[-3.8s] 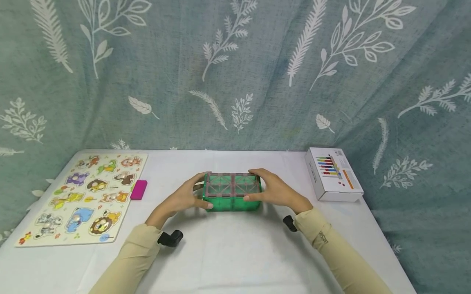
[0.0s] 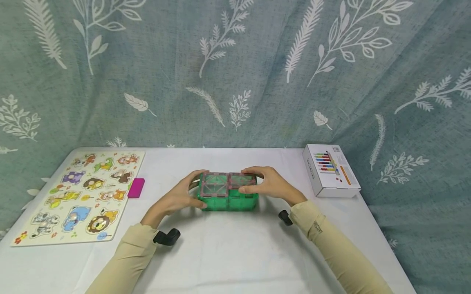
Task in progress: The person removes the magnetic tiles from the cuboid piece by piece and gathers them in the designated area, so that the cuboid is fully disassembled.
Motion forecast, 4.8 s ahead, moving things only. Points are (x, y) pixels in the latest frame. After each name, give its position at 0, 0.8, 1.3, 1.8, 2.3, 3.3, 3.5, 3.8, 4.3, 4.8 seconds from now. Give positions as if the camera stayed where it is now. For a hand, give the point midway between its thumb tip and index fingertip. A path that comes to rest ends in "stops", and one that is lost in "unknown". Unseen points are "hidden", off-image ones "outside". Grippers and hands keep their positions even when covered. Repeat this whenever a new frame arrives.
pink square magnetic tile: (241, 180) (243, 169) (242, 169) (241, 169) (242, 156) (224, 162) (222, 160) stops
green and pink magnetic tile cuboid: (228, 192) (228, 193) (227, 194) (226, 195) (220, 201) (205, 210) stops
right hand: (232, 180) (230, 168) (226, 173) (225, 175) (226, 161) (220, 161) stops

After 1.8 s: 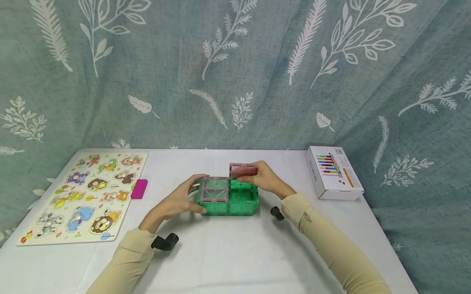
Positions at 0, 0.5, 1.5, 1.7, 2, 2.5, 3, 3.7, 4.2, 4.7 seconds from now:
pink square magnetic tile: (243, 171) (244, 157) (226, 163) (225, 161) stops
green square magnetic tile: (257, 197) (257, 197) (257, 197) (257, 197) (257, 197) (257, 197) (257, 197) (257, 197) (257, 197) (243, 207)
green and pink magnetic tile cuboid: (228, 197) (222, 202) (207, 211) (206, 211) (206, 211) (206, 211) (206, 210) (210, 208) stops
left hand: (199, 193) (193, 199) (176, 209) (176, 209) (176, 209) (176, 209) (176, 209) (180, 206) stops
right hand: (228, 176) (228, 162) (222, 163) (221, 162) (219, 162) (220, 162) (222, 161) (216, 176) (220, 194) (221, 195)

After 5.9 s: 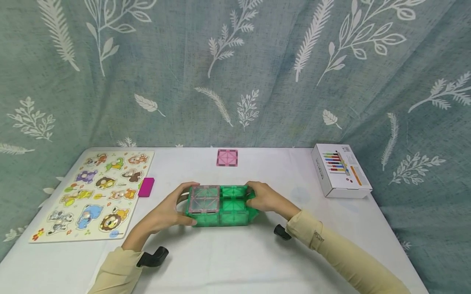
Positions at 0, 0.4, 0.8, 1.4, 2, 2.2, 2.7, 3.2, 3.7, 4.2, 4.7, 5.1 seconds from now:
green square magnetic tile: (252, 205) (256, 207) (258, 209) (261, 211) (267, 211) (268, 201) (265, 170) (258, 161) (254, 157) stops
right hand: (236, 196) (241, 200) (243, 201) (248, 203) (258, 202) (262, 191) (263, 168) (255, 160) (252, 158) (250, 158) stops

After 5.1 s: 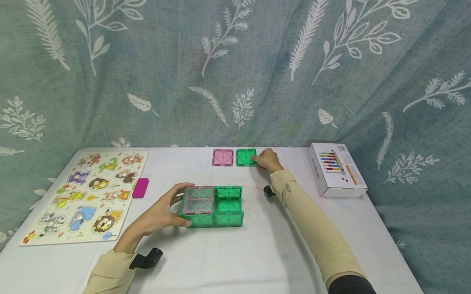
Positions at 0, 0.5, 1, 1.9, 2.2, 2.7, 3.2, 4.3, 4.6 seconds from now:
right hand: (244, 161) (246, 160) (246, 160) (227, 159) (216, 167) (210, 190) (212, 194) stops

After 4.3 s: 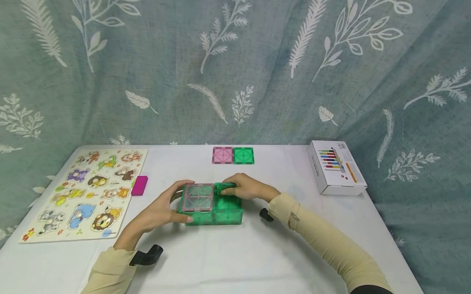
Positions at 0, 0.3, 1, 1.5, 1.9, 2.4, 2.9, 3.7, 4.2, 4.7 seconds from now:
green square magnetic tile: (227, 189) (227, 189) (227, 187) (228, 187) (231, 184) (234, 183) (237, 182) (241, 184) (249, 180) (265, 165)
right hand: (213, 194) (213, 193) (213, 192) (214, 192) (220, 187) (221, 184) (225, 180) (232, 178) (242, 178) (260, 164)

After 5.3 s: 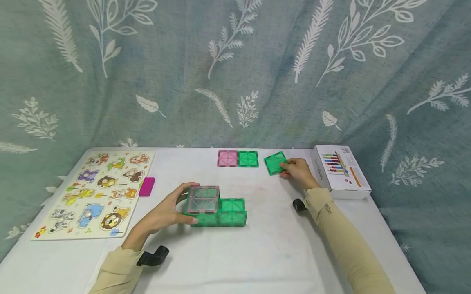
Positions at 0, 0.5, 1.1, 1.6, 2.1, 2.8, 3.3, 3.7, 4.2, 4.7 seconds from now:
right hand: (273, 162) (273, 160) (273, 159) (270, 161) (270, 162) (270, 163) (270, 164) (270, 164) (273, 163) (257, 157)

